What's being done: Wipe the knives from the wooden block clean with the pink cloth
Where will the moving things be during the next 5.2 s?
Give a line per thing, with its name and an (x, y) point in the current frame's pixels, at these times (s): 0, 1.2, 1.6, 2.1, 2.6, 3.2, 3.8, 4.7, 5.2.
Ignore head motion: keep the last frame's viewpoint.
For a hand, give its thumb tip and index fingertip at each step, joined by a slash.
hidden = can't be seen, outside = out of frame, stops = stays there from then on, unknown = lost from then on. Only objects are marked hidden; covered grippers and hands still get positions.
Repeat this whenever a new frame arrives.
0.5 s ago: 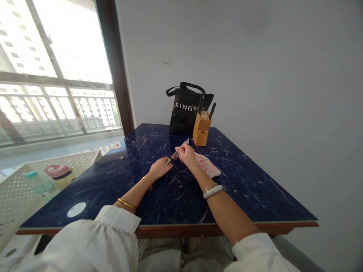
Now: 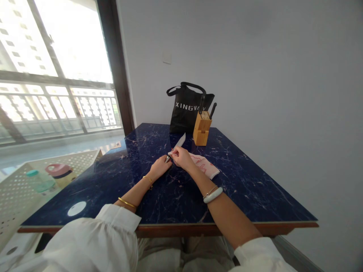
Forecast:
large knife with black and silver handle: (178, 146) (174, 147) (176, 148) (179, 155) (181, 156) (181, 155) (174, 145) (179, 153) (181, 154)
pink patterned cloth: (203, 164) (204, 164) (204, 165) (207, 164) (212, 165) (213, 164) (201, 165) (204, 164) (200, 160)
right hand: (173, 154)/(173, 155) (173, 155)/(173, 155) (177, 153)/(177, 153) (184, 147)/(184, 147) (195, 142)/(196, 142) (197, 142)/(198, 141) (174, 151)/(173, 152) (183, 146)/(184, 147) (197, 141)/(198, 142)

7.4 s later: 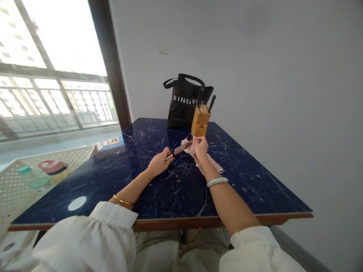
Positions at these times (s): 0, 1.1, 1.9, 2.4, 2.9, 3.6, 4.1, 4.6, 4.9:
large knife with black and silver handle: (179, 150) (178, 146) (177, 146) (176, 140) (178, 144) (179, 146) (179, 144) (180, 145) (177, 138)
left hand: (174, 159)/(170, 157) (174, 155)/(169, 156) (173, 156)/(169, 155) (171, 153)/(167, 153) (172, 154)/(169, 154) (173, 155)/(171, 155) (171, 155)/(170, 154) (174, 155)/(171, 156) (169, 148)/(169, 154)
right hand: (196, 138)/(196, 140) (189, 139)/(189, 139) (186, 140)/(186, 141) (173, 148)/(173, 149) (178, 146)/(177, 146) (180, 140)/(180, 141) (177, 143)/(175, 142) (197, 135)/(196, 134) (177, 143)/(175, 142)

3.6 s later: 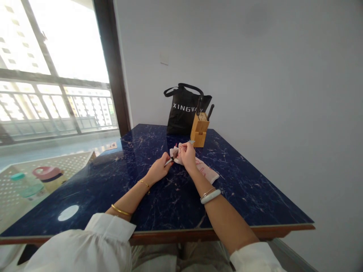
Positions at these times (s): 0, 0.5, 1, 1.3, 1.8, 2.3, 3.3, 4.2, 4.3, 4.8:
large knife with black and silver handle: (178, 153) (179, 151) (179, 152) (177, 146) (173, 146) (170, 146) (175, 144) (176, 144) (178, 145) (180, 143)
pink patterned cloth: (202, 167) (201, 167) (197, 164) (202, 167) (198, 168) stops
left hand: (172, 162)/(170, 162) (171, 162)/(169, 161) (174, 162)/(170, 163) (168, 155)/(168, 161) (160, 149)/(167, 159) (151, 147)/(164, 156) (156, 148)/(168, 152) (170, 163)/(173, 152) (170, 164)/(173, 152) (168, 161)/(172, 151)
right hand: (180, 147)/(179, 148) (177, 150)/(175, 149) (196, 142)/(195, 141) (176, 150)/(175, 149) (170, 154)/(168, 154) (163, 156)/(161, 156) (165, 155)/(163, 155) (171, 152)/(169, 153) stops

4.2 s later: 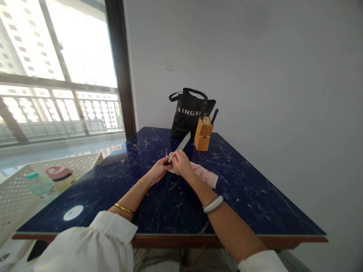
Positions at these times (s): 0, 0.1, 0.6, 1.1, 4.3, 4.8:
large knife with black and silver handle: (180, 147) (183, 149) (184, 147) (177, 146) (217, 105) (211, 118)
left hand: (175, 167)/(178, 156) (175, 168)/(178, 155) (173, 165)/(177, 155) (166, 155)/(170, 153) unknown
right hand: (175, 156)/(173, 157) (177, 155)/(175, 156) (176, 154)/(175, 154) (168, 159)/(165, 159) (214, 96)/(221, 100) (212, 106)/(212, 110)

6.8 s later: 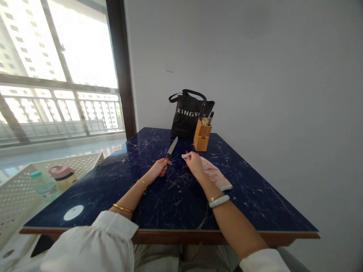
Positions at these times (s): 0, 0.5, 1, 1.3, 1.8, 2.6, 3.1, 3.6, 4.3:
small black-handled paring knife: (170, 152) (176, 154) (178, 156) stops
left hand: (169, 158)/(170, 164) (174, 163)/(174, 169) stops

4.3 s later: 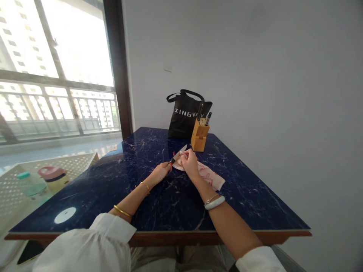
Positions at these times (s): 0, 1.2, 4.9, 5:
right hand: (184, 155)/(183, 155) (177, 159)/(176, 159) (181, 155)/(179, 155) (183, 154)/(181, 153)

